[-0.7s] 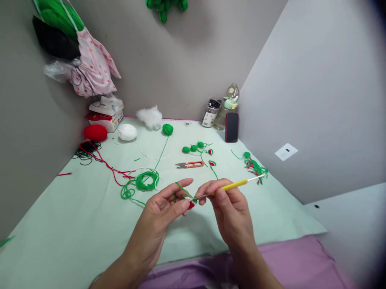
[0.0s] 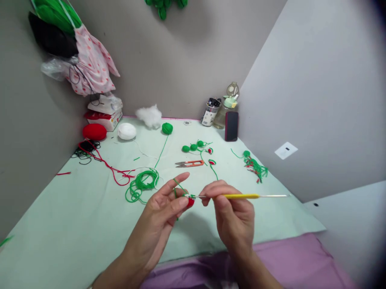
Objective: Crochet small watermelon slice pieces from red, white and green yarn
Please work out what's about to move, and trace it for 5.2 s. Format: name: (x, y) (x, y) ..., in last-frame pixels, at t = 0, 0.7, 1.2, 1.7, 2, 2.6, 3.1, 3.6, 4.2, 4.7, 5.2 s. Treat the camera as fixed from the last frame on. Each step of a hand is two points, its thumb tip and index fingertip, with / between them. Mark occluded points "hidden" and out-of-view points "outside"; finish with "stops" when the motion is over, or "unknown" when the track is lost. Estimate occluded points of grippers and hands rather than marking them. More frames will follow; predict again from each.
yellow-handled crochet hook: (240, 196) (230, 198) (233, 185) (236, 236) (208, 249) (213, 239) (229, 201) (229, 196) (238, 197) (231, 252) (226, 237)
crocheted watermelon slice piece: (190, 201) (194, 203) (192, 205) (185, 196) (191, 200) (190, 201) (190, 202) (195, 204) (190, 203) (184, 196) (189, 204)
left hand: (191, 194)/(188, 176) (195, 200)/(193, 182) (192, 194)/(193, 183) (188, 196)/(187, 193) (191, 195)/(186, 175) (192, 194)/(188, 176) (192, 197)/(189, 179) (196, 200)/(192, 183) (191, 197)/(187, 182) (185, 196)/(180, 181) (190, 195)/(189, 179)
right hand: (215, 197)/(203, 199) (208, 194)/(199, 196) (216, 188)/(206, 195) (204, 213)/(192, 210) (197, 209)/(183, 205) (198, 206)/(186, 201) (203, 198)/(195, 199) (209, 193)/(200, 197) (214, 195)/(203, 198) (199, 216)/(188, 211) (200, 210)/(189, 206)

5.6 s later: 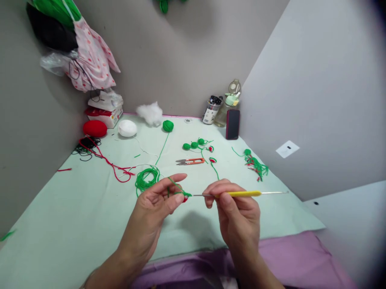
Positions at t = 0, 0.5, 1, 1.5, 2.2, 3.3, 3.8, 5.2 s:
yellow-handled crochet hook: (242, 193) (238, 204) (234, 204) (230, 204) (234, 194) (245, 197) (244, 197) (232, 195)
crocheted watermelon slice piece: (185, 197) (194, 202) (190, 197) (186, 194) (191, 199) (188, 198) (189, 199) (191, 205)
left hand: (187, 191)/(185, 176) (199, 196)/(193, 172) (198, 195)/(193, 177) (192, 190)/(184, 168) (193, 191)/(186, 169) (190, 189)/(187, 174) (191, 193)/(186, 173) (196, 201)/(173, 162)
right hand: (222, 190)/(212, 193) (211, 197)/(202, 198) (207, 195)/(198, 195) (205, 193)/(195, 192) (210, 188)/(202, 190) (221, 191)/(211, 193) (218, 192)/(209, 194) (208, 197)/(199, 201)

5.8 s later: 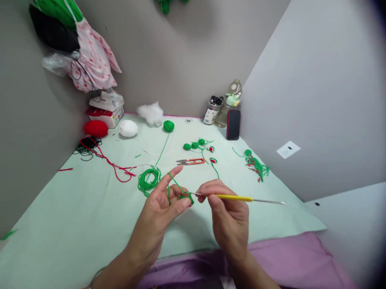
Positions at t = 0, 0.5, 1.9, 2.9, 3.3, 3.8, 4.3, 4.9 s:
yellow-handled crochet hook: (234, 197) (232, 185) (230, 195) (230, 197) (241, 186) (236, 189) (238, 186) (236, 185)
crocheted watermelon slice piece: (189, 201) (188, 203) (191, 205) (192, 201) (187, 206) (192, 208) (183, 208) (189, 208)
left hand: (193, 194)/(178, 166) (192, 193)/(187, 171) (196, 195)/(190, 175) (196, 194)/(191, 176) (193, 190)/(188, 173) (195, 192)/(190, 174) stops
right hand: (208, 192)/(200, 194) (216, 186)/(208, 191) (208, 190)/(198, 192) (202, 195)/(193, 195) (215, 187)/(206, 191) (214, 187)/(205, 190) (216, 184)/(207, 188) (217, 185)/(206, 190)

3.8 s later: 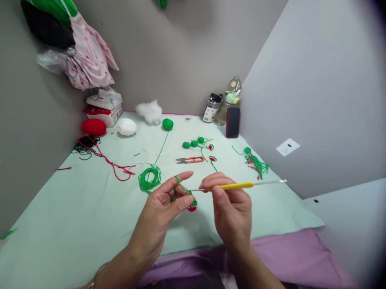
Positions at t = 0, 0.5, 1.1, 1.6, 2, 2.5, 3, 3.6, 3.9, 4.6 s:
yellow-handled crochet hook: (236, 186) (239, 183) (237, 183) (238, 188) (209, 235) (235, 188) (238, 178) (188, 150) (170, 125) (166, 114)
crocheted watermelon slice piece: (192, 206) (183, 206) (189, 206) (186, 207) (187, 208) (189, 208) (181, 205) (152, 169) (139, 144) (133, 131)
orange thread snips: (191, 160) (191, 160) (191, 160) (191, 160) (191, 160) (191, 160) (191, 160) (191, 160) (189, 153) (164, 168)
loose coil of green yarn: (150, 179) (150, 179) (151, 179) (152, 179) (151, 180) (153, 180) (154, 178) (157, 182) (154, 174) (153, 176)
left hand: (195, 190)/(189, 172) (193, 188)/(191, 172) (196, 191)/(191, 172) (194, 189)/(195, 174) (196, 193)/(187, 170) (196, 191)/(193, 174) (195, 187)/(191, 173) (163, 153)/(155, 156) (146, 125)/(138, 130) (141, 112)/(135, 118)
right hand: (214, 185)/(205, 188) (216, 182)/(207, 186) (218, 183)/(206, 188) (213, 185)/(203, 189) (202, 200)/(191, 196) (208, 185)/(199, 187) (217, 180)/(209, 183) (193, 163)/(186, 161) (194, 158)/(187, 160) (154, 176)/(153, 171)

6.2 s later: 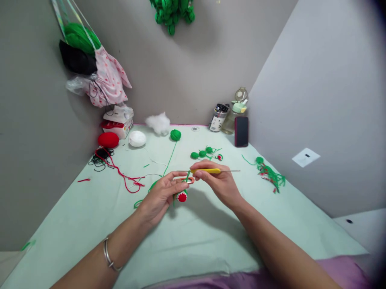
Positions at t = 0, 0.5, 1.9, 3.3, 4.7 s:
yellow-handled crochet hook: (209, 171) (220, 174) (217, 179) (211, 198) (218, 164)
crocheted watermelon slice piece: (182, 197) (176, 180) (180, 177) (181, 177) (207, 172)
left hand: (192, 182)/(186, 175) (179, 171)/(172, 168) (182, 178)/(177, 167) (180, 171)/(175, 163) (189, 182)/(185, 187)
right hand: (194, 169)/(192, 170) (206, 168)/(199, 178) (199, 176)/(193, 184) (193, 184)/(180, 181) (210, 166)/(204, 169)

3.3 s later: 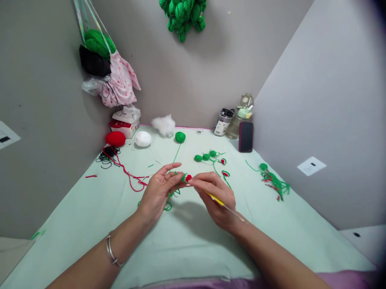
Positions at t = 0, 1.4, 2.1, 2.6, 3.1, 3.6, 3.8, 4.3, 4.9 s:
yellow-handled crochet hook: (216, 200) (224, 167) (267, 165) (272, 174) (259, 188) (255, 186) (259, 176) (243, 171) (240, 180)
crocheted watermelon slice piece: (187, 178) (212, 175) (248, 175) (242, 175) (219, 180) (210, 181) (205, 181) (204, 185) (204, 185)
left hand: (186, 172)/(181, 164) (195, 184)/(190, 188) (171, 144)/(164, 159) (131, 136)/(164, 140) (219, 183)/(215, 182) (216, 185)/(212, 187) (211, 186)/(204, 190) (209, 187)/(198, 185) (211, 183)/(199, 183)
right hand: (198, 186)/(187, 182) (216, 168)/(209, 171) (262, 165)/(251, 168) (256, 169)/(248, 173) (230, 182)/(224, 182) (230, 180)/(221, 181) (239, 174)/(227, 177) (235, 169)/(226, 175) (218, 174)/(212, 176)

